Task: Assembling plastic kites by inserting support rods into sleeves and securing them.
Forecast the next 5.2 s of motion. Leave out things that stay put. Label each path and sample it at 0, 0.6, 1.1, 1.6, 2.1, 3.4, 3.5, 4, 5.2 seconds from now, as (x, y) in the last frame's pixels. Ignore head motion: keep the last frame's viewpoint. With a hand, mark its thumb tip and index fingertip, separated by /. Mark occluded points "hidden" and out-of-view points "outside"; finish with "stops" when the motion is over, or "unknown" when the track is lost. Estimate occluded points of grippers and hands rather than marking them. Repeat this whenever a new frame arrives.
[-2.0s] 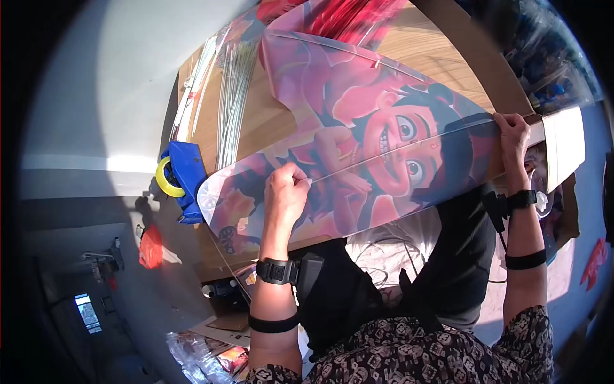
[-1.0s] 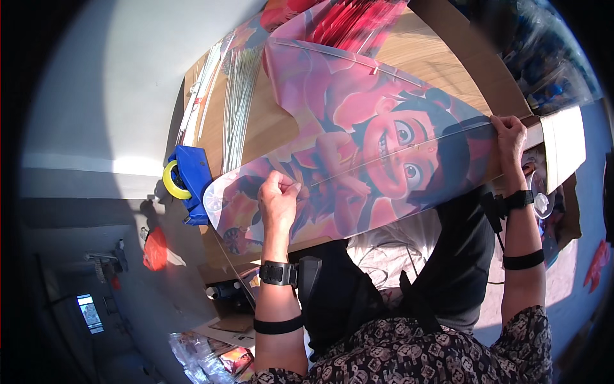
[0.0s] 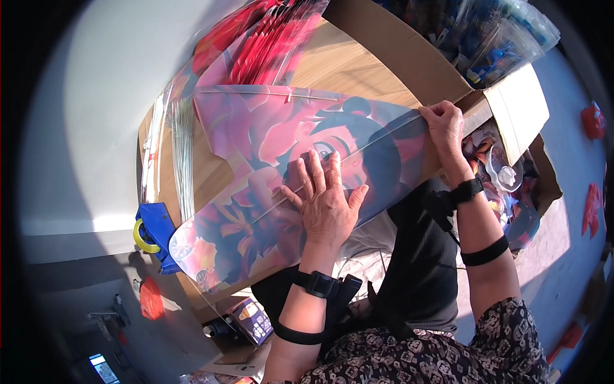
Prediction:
cartoon-face plastic kite: (293, 173) (305, 166) (308, 161) (307, 162) (314, 161) (322, 190) (319, 194) (327, 190) (313, 211)
left hand: (360, 189)/(333, 156) (398, 168)/(379, 129) (419, 148)/(404, 108) (417, 139)/(409, 122) (429, 139)/(415, 113) (429, 132)/(425, 138) (427, 133)/(422, 140) (438, 141)/(435, 147) (430, 138)/(429, 147)
right hand: (421, 109)/(429, 114) (417, 113)/(425, 118) (422, 105)/(423, 115) (420, 103)/(421, 113) (433, 98)/(432, 106) (440, 144)/(439, 141) (451, 138)/(442, 140) (453, 123)/(445, 135) (423, 151)/(429, 140)

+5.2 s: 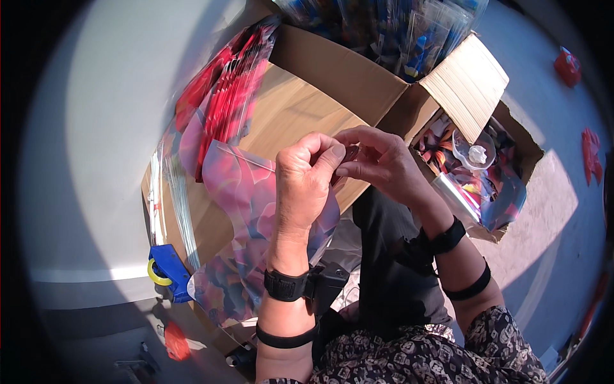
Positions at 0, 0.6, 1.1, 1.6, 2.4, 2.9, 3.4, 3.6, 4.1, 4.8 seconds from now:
cartoon-face plastic kite: (257, 226) (271, 215) (271, 217) (278, 200) (284, 237) (302, 205) (302, 200) (290, 165) (324, 172) (320, 163)
bundle of bagged kites: hidden hidden hidden hidden hidden hidden (390, 19) (390, 19) (390, 19) (360, 14)
left hand: (342, 147)/(345, 155) (331, 263)/(320, 249) (284, 246)/(264, 238) (320, 261)/(305, 245) (180, 308)/(185, 274) (336, 262)/(330, 226) (307, 234)/(305, 223) (290, 212)/(289, 189) (328, 211)/(331, 202) (327, 217)/(328, 197)
right hand: (338, 160)/(344, 149) (380, 132)/(377, 126) (394, 134)/(388, 131) (397, 94)/(389, 87) (439, 155)/(433, 150) (448, 171)/(443, 170) (392, 214)/(379, 182) (401, 185)/(388, 173) (442, 76)/(462, 66) (349, 57)/(363, 23)

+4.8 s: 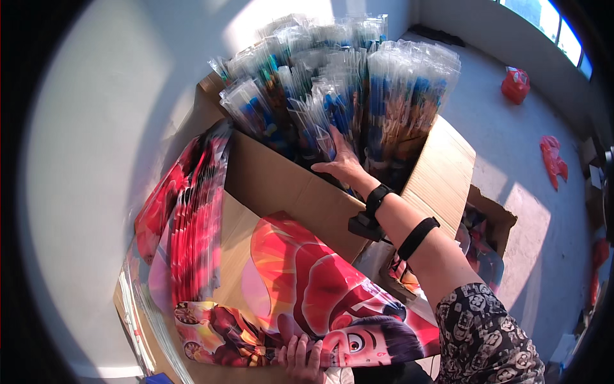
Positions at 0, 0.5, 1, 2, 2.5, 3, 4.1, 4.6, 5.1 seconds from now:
bundle of bagged kites: (321, 120) (310, 127) (288, 135) stops
bundle of bagged kites: (350, 101) (350, 101) (350, 101) (339, 114) (361, 107) (398, 112) stops
right hand: (313, 176)/(325, 128) (327, 155)/(329, 142) (328, 176)/(326, 155) (338, 108)/(361, 89) (375, 90)/(379, 95) (419, 193)/(421, 208) (354, 75)/(363, 52) (352, 93)/(354, 96) (394, 196)/(404, 192)

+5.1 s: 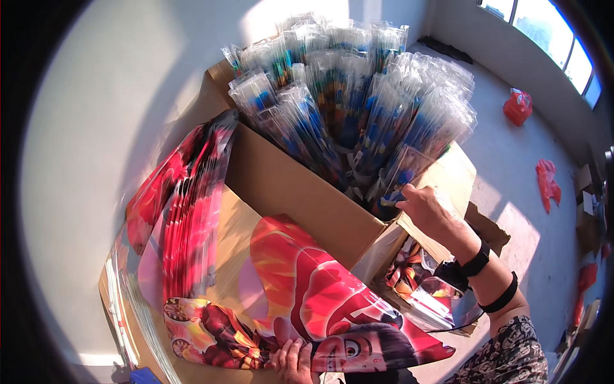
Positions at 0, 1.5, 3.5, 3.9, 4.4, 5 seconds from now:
cartoon-face plastic kite: (297, 309) (305, 307) (285, 309) (280, 323) (311, 286) (360, 135)
bundle of bagged kites: (424, 139) (401, 120) hidden hidden (444, 159) (444, 159)
left hand: (311, 359)/(308, 345) (318, 358)/(313, 343) (336, 335)/(327, 325) (334, 341)/(329, 337) (324, 354)/(323, 344) (314, 353)/(306, 341)
right hand: (403, 207)/(412, 204) (393, 129)/(412, 114) (372, 242)/(360, 223) (362, 337)/(346, 333) (380, 271)/(376, 268) (435, 175)/(427, 156)

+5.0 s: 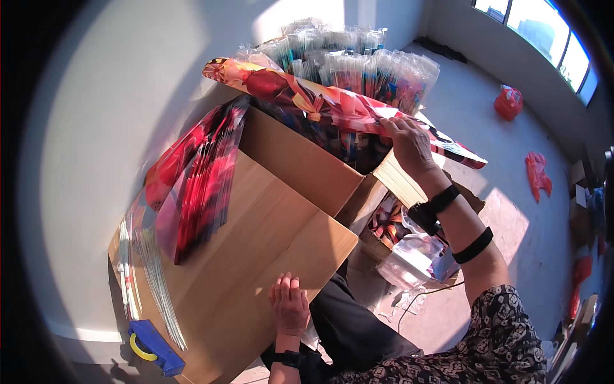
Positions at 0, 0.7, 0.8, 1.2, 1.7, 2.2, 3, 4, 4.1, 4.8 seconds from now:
cartoon-face plastic kite: (336, 106) (361, 165) (363, 166) (365, 159) (378, 129) (360, 156) (353, 164) (346, 167) (345, 167) (346, 172)
left hand: (303, 294)/(297, 279) (302, 295)/(296, 281) (302, 295)/(296, 280) (301, 295)/(294, 280) (301, 296)/(294, 281) (300, 296)/(293, 280) (302, 293)/(295, 279) (310, 294)/(301, 278) (310, 294)/(302, 278) (196, 227)/(188, 222)
right hand: (392, 132)/(385, 119) (370, 186)/(362, 173) (370, 187)/(363, 173) (377, 177)/(374, 169) (414, 117)/(413, 117) (376, 159)/(373, 158) (359, 197)/(355, 159) (325, 192)/(314, 161) (326, 193)/(314, 163) (261, 292)/(257, 289)

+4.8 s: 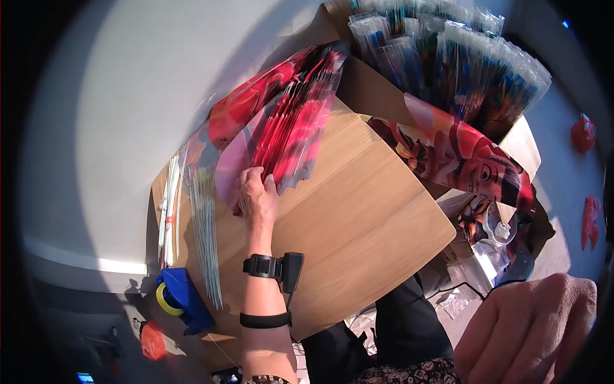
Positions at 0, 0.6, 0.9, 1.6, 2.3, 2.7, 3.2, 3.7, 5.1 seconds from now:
folded red plastic kite sail: (249, 142) (255, 138) (255, 134) (261, 129) (259, 134) (253, 122) (254, 137) (283, 155) (343, 252)
left hand: (269, 176)/(260, 169) (255, 169)/(250, 168) (253, 160)/(251, 165) (251, 152)/(249, 155) (265, 158)/(256, 157) (218, 134)/(218, 133) (213, 147)/(216, 148) (239, 180)/(236, 179) (301, 282)/(296, 269)
right hand: (488, 349)/(454, 333) (404, 258)/(401, 254) (391, 264)/(391, 260) (390, 248)/(391, 247) (391, 248)/(395, 248) (388, 249)/(392, 249) (358, 241)/(360, 234) (333, 149)/(352, 144) (391, 297)/(385, 284)

